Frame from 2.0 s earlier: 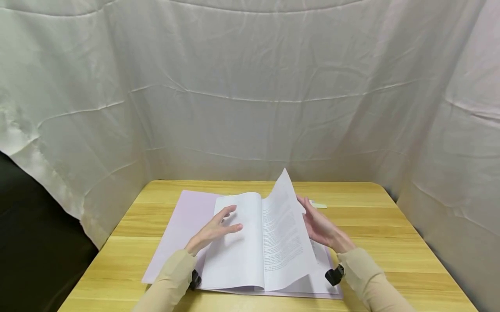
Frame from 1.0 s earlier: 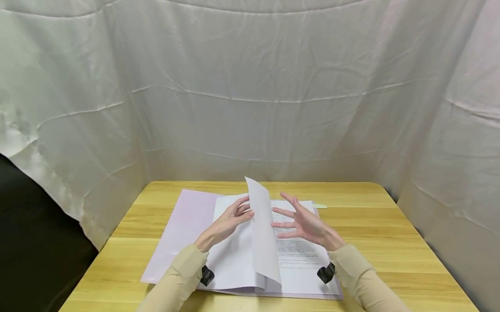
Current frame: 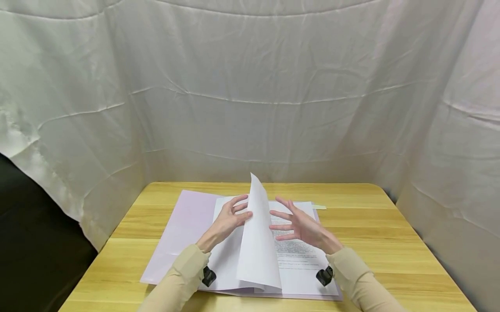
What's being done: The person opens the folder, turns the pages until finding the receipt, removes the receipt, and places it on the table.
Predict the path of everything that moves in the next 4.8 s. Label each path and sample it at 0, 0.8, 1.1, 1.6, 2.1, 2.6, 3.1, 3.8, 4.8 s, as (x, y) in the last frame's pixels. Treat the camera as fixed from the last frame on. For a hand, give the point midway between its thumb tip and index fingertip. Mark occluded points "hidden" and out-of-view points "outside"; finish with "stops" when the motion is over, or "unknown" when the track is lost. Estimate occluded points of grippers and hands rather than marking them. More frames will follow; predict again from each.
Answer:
white printed page: (259, 236) (257, 234) (255, 235) (248, 238) (242, 238) (239, 241) (235, 243) stops
left hand: (252, 205) (245, 206) (241, 208) (232, 212) (226, 215) (223, 218) (218, 220) (218, 221) (238, 231)
right hand: (283, 200) (283, 206) (283, 208) (287, 214) (293, 217) (298, 223) (298, 232) (299, 226) (303, 202)

